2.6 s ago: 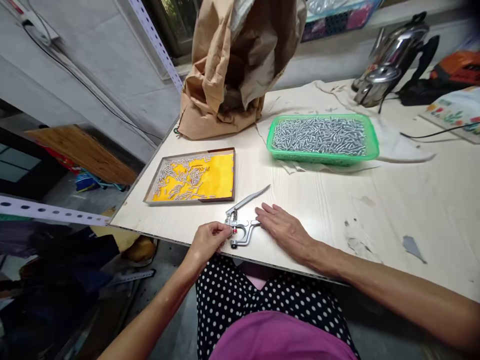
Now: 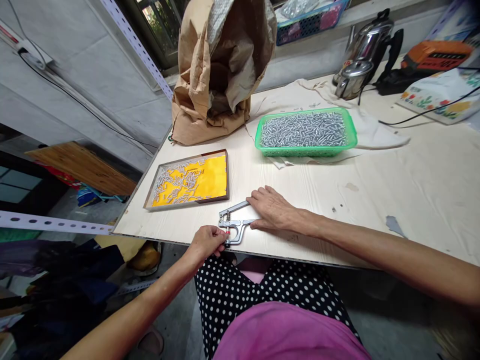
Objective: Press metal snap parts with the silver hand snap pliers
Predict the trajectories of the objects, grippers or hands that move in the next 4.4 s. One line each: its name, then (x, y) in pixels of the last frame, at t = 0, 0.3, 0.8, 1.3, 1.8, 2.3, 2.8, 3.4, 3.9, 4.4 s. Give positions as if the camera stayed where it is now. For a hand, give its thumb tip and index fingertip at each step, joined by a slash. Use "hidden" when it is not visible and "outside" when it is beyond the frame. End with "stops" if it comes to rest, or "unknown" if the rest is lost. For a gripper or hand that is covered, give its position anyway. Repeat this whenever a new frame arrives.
silver hand snap pliers: (239, 223) (247, 215) (251, 220) (237, 226) stops
small metal snap part: (227, 237) hidden hidden hidden hidden (207, 115) hidden hidden hidden hidden
small metal snap part: hidden hidden hidden hidden hidden hidden hidden (220, 224) (224, 230) (224, 233)
left hand: (229, 234)/(226, 242) (248, 227)/(246, 207) (250, 223)/(250, 219) (227, 215)/(225, 216) (220, 235)/(219, 240) (204, 120)/(205, 115) (194, 187)/(196, 188) (218, 221)/(219, 224) (224, 228)/(224, 233) (228, 233)/(224, 241)
right hand: (251, 226)/(251, 206) (251, 226)/(252, 208) (257, 222)/(258, 218) (257, 232)/(250, 210) (251, 226)/(252, 228) (251, 225)/(252, 227) (249, 221)/(249, 227) (248, 221)/(252, 226) stops

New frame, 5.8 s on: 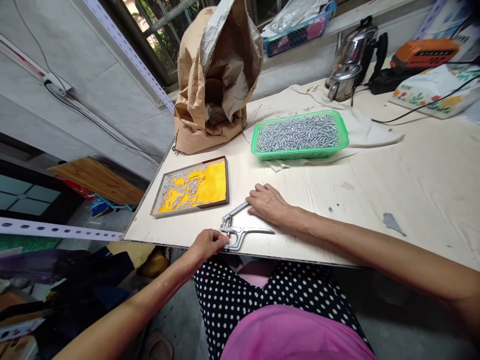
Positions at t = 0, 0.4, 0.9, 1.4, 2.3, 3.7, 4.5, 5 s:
silver hand snap pliers: (239, 230) (239, 229) (238, 230) (251, 222) (235, 229) stops
left hand: (231, 241)/(225, 247) (232, 240)/(224, 247) (231, 233)/(227, 231) (250, 230)/(251, 215) (228, 236)/(222, 243) (200, 179)/(199, 183) (220, 229)/(222, 232) (226, 232)/(226, 237)
right hand: (248, 210)/(252, 206) (252, 237)/(242, 204) (252, 233)/(243, 212) (258, 230)/(258, 217) (250, 232)/(252, 230) (254, 225)/(251, 231) (249, 225)/(252, 231) (249, 224)/(254, 230)

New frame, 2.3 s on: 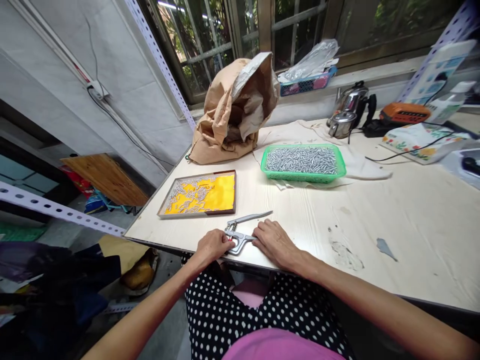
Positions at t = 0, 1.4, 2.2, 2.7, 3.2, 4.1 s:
small metal snap part: hidden hidden (227, 234) (231, 240) (232, 245) (232, 245)
left hand: (232, 243)/(225, 249) (210, 187)/(209, 191) (228, 233)/(228, 237) (232, 237)/(230, 243) (235, 246)/(227, 252) (237, 246)/(227, 253)
right hand: (254, 242)/(256, 240) (258, 236)/(255, 240) (255, 233)/(257, 240) (255, 232)/(259, 239) (254, 240)/(258, 240) (253, 239)/(249, 210)

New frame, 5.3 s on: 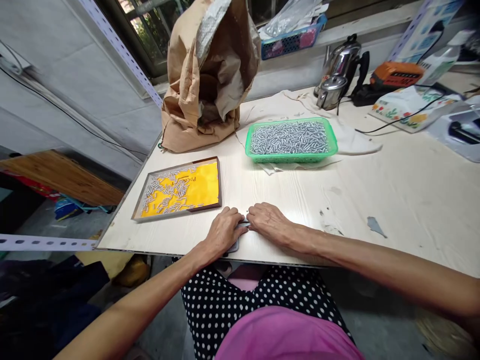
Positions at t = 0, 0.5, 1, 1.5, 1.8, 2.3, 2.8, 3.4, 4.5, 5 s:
silver hand snap pliers: (243, 225) (231, 232) (227, 234) (228, 234) (227, 234) (227, 234) (227, 233) (231, 230) (234, 225) (235, 226)
small metal snap part: hidden hidden hidden hidden hidden hidden (196, 188) (215, 237) (222, 238) (224, 239)
left hand: (247, 228)/(244, 227) (220, 235)/(212, 243) (214, 236)/(213, 241) (230, 165)/(228, 166) (192, 158)/(193, 162) (187, 186)/(187, 188) (194, 190)/(195, 193) (219, 236)/(216, 238) (225, 236)/(221, 240) (228, 236)/(223, 242)
right hand: (250, 224)/(252, 225) (247, 237)/(246, 221) (251, 208)/(248, 211) (251, 208)/(247, 210) (253, 206)/(249, 212) (254, 206)/(249, 212) (253, 207)/(249, 211) (252, 202)/(249, 206) (244, 192)/(242, 198) (246, 193)/(244, 199)

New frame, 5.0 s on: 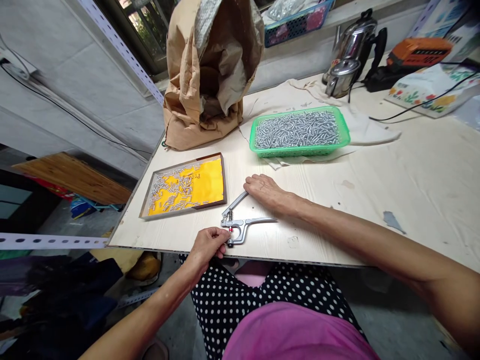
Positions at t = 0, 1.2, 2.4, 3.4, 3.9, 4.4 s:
silver hand snap pliers: (241, 222) (242, 230) (255, 227) (241, 213) (251, 218) (242, 226)
small metal snap part: (229, 235) (233, 243) hidden hidden (217, 152) hidden
left hand: (233, 232)/(229, 238) (243, 243)/(232, 248) (257, 232)/(256, 228) (282, 266)/(273, 242) (251, 225)/(253, 221) (189, 188)/(190, 190)
right hand: (251, 188)/(249, 195) (249, 223)/(250, 201) (259, 231)/(260, 230) (231, 247)/(233, 247) (221, 157)/(215, 154) (251, 211)/(256, 213)

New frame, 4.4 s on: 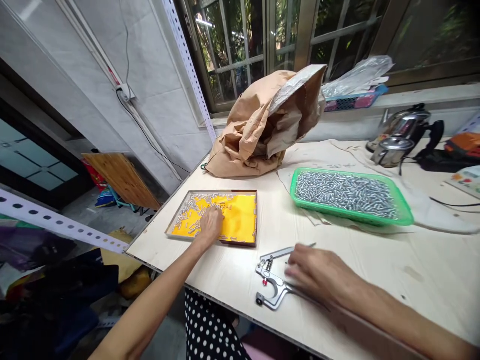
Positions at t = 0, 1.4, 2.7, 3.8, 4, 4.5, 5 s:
silver hand snap pliers: (277, 282) (274, 284) (292, 280) (263, 286) (259, 287) (270, 278) (270, 277)
small metal snap part: hidden (262, 294) hidden hidden hidden (303, 183) hidden
left hand: (222, 215)/(221, 217) (265, 291)/(255, 297) (295, 288)/(295, 274) (327, 348)/(319, 308) (327, 350)/(314, 312) (241, 242)/(243, 242) (232, 234)/(234, 238)
right hand: (290, 267)/(296, 272) (297, 305)/(288, 248) (304, 291)/(305, 281) (265, 279)/(263, 280) (256, 281)/(255, 286) (306, 183)/(300, 183) (287, 295)/(290, 289)

